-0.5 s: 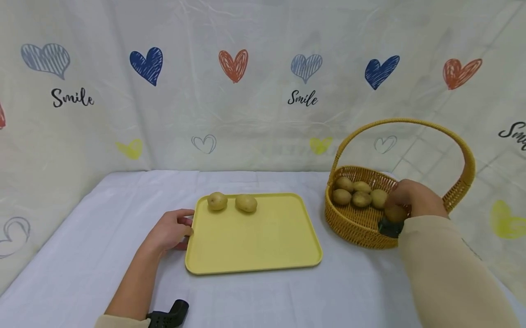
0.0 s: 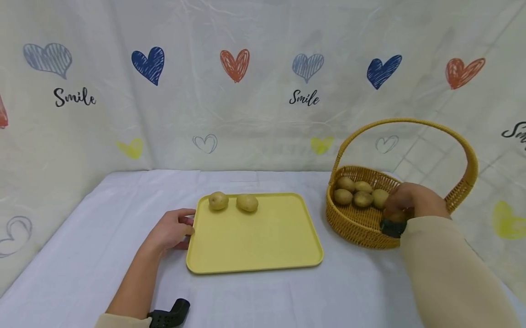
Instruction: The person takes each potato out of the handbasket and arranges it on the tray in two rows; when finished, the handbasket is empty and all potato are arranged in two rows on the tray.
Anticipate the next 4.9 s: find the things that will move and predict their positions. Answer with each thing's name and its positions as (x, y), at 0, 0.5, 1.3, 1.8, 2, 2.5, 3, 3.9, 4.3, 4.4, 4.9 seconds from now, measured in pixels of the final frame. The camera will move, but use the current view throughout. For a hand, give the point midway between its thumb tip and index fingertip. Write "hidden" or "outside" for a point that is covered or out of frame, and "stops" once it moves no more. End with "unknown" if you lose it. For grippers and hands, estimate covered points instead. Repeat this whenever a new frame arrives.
yellow-brown potato: (397, 214) (386, 199) (370, 181) (364, 170) (359, 165) (339, 161) (318, 166) (286, 180) (276, 187) (275, 189) (271, 198)
right hand: (401, 212) (386, 190) (371, 174) (367, 165) (363, 160) (345, 155) (326, 161) (292, 177) (281, 183) (280, 185) (274, 193)

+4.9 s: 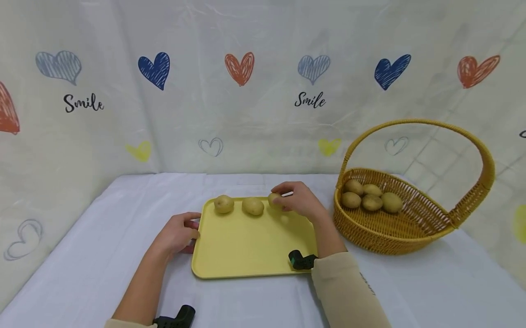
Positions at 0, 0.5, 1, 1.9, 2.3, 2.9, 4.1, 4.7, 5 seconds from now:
right hand: (279, 196) (277, 200) (277, 201) (280, 195) (282, 189) (283, 182) (287, 173) (306, 165) (321, 163)

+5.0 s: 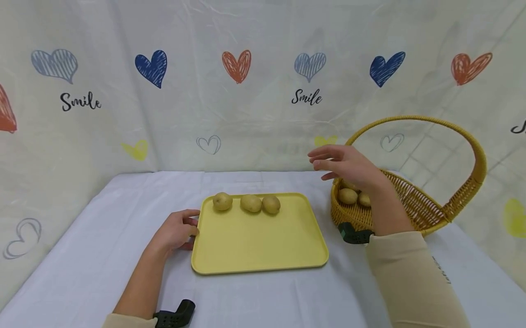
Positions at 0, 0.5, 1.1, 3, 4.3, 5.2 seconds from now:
yellow-brown potato: (386, 198) (386, 198) (386, 198) (387, 200) (386, 180) (364, 165)
right hand: (318, 160) (333, 159) (352, 167) (389, 193) (390, 169) (370, 154)

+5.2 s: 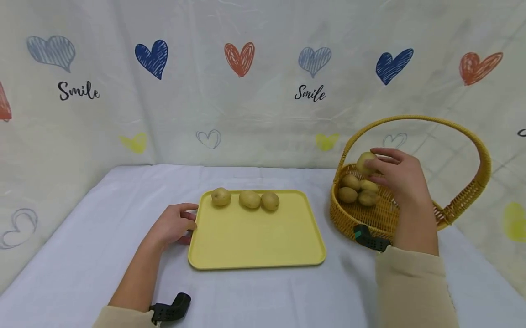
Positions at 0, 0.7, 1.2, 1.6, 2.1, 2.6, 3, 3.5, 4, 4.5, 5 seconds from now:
yellow-brown potato: (367, 164) (349, 168) (331, 168) (314, 176) (301, 184) (295, 192) (294, 197) (292, 201) stops
right hand: (374, 153) (362, 161) (340, 163) (320, 172) (305, 179) (298, 189) (296, 195) (294, 198) (295, 188) (298, 177) (306, 169)

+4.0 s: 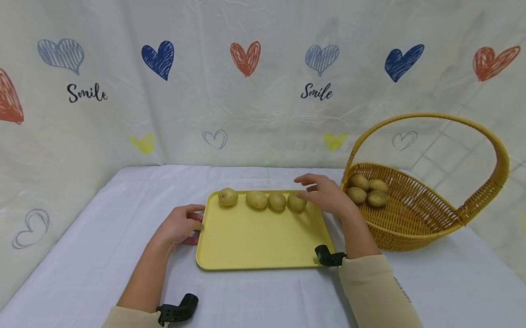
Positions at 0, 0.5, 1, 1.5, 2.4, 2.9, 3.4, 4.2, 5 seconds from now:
right hand: (303, 188) (306, 177) (314, 169) (320, 161) (355, 153) (365, 157) (382, 165) (381, 191) (381, 199)

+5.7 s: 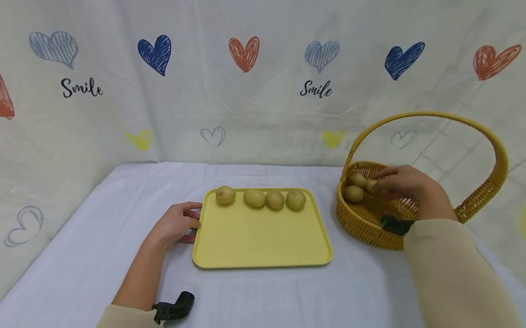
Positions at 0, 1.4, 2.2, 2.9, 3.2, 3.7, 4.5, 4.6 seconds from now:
yellow-brown potato: (378, 188) (377, 170) (351, 151) (270, 163) (250, 175) (232, 210) (227, 231) (226, 232)
right hand: (382, 183) (385, 161) (367, 145) (279, 159) (256, 172) (235, 211) (231, 232) (231, 231)

